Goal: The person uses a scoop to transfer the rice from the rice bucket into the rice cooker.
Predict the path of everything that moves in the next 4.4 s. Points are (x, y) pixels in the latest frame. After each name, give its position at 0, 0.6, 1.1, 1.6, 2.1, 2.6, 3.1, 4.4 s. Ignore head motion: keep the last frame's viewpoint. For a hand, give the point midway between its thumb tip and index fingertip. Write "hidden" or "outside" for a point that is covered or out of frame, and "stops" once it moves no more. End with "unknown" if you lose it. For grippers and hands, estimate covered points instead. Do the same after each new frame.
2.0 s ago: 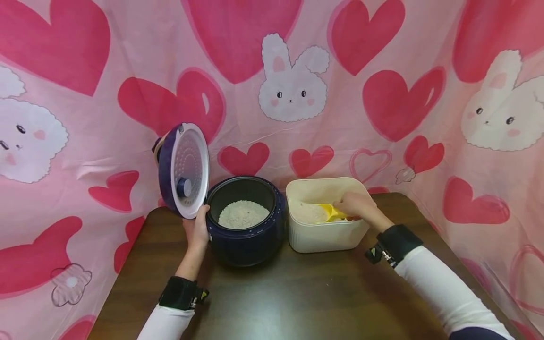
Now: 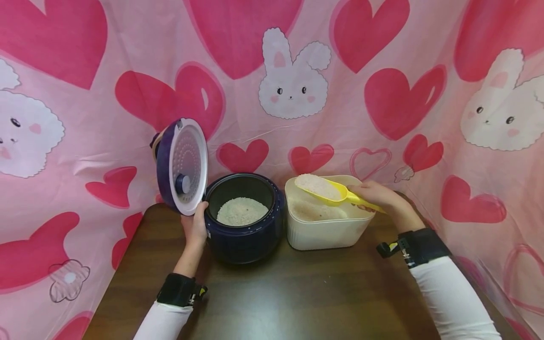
yellow plastic scoop: (338, 193) (313, 185) (291, 180) (282, 179) (277, 179) (273, 175) (270, 173) (269, 185)
right hand: (352, 197) (324, 185) (304, 180) (295, 179) (291, 174) (286, 170) (283, 170) (288, 183)

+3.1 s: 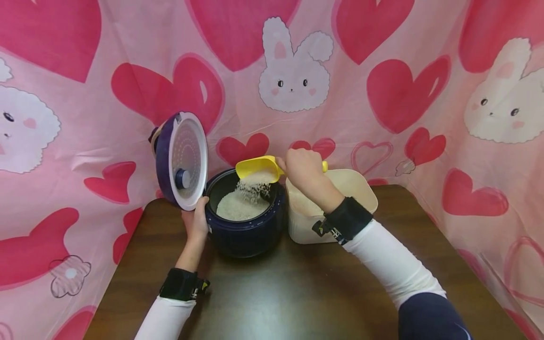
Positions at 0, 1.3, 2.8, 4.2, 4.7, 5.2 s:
yellow plastic scoop: (271, 168) (270, 180) (347, 198) (336, 204) (333, 205) (330, 206)
right hand: (284, 165) (289, 178) (365, 192) (349, 204) (345, 203) (339, 206)

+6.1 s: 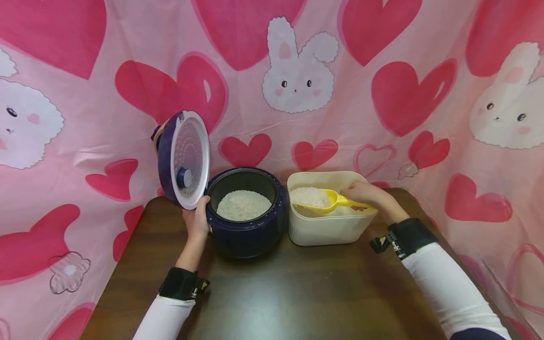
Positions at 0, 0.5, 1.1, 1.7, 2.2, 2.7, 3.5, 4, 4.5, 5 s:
yellow plastic scoop: (332, 199) (339, 194) (341, 191) (325, 184) (295, 176) (278, 176) (271, 178) (268, 174) stops
right hand: (346, 200) (355, 198) (357, 197) (339, 189) (309, 180) (292, 184) (286, 186) (283, 183) (282, 179) (286, 184)

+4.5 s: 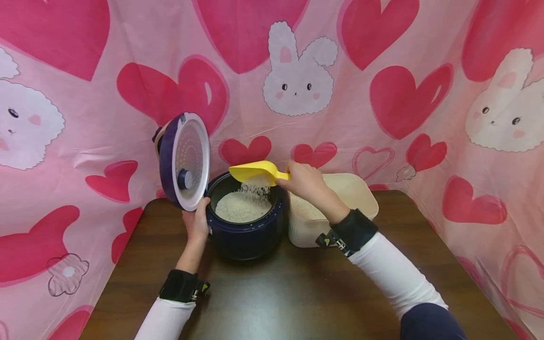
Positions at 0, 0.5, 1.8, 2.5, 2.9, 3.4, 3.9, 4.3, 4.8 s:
yellow plastic scoop: (267, 173) (269, 174) (346, 198) (358, 210) (357, 211) (347, 214) (339, 215) stops
right hand: (283, 181) (286, 186) (361, 198) (357, 205) (356, 208) (348, 214) (345, 216) (343, 215) (339, 215)

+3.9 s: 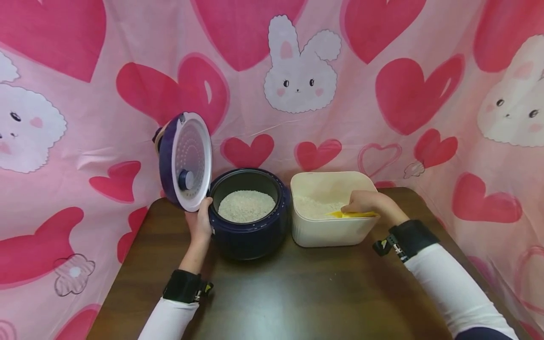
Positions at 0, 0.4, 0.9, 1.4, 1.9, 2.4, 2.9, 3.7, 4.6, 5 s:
yellow plastic scoop: (344, 214) (343, 215) (340, 213) (338, 210) (341, 200) (347, 194) (346, 191) (305, 178) (278, 177) (278, 178)
right hand: (350, 215) (348, 214) (344, 214) (348, 210) (357, 202) (364, 199) (363, 198) (315, 185) (288, 184) (287, 184)

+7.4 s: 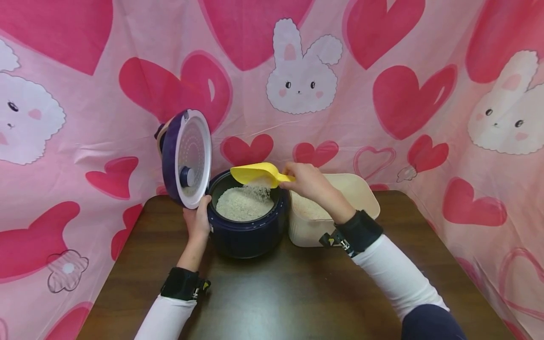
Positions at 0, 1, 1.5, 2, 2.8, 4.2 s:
yellow plastic scoop: (269, 175) (287, 174) (318, 181) (344, 196) (349, 209) (334, 213)
right hand: (281, 182) (300, 184) (331, 191) (359, 201) (359, 205) (338, 213)

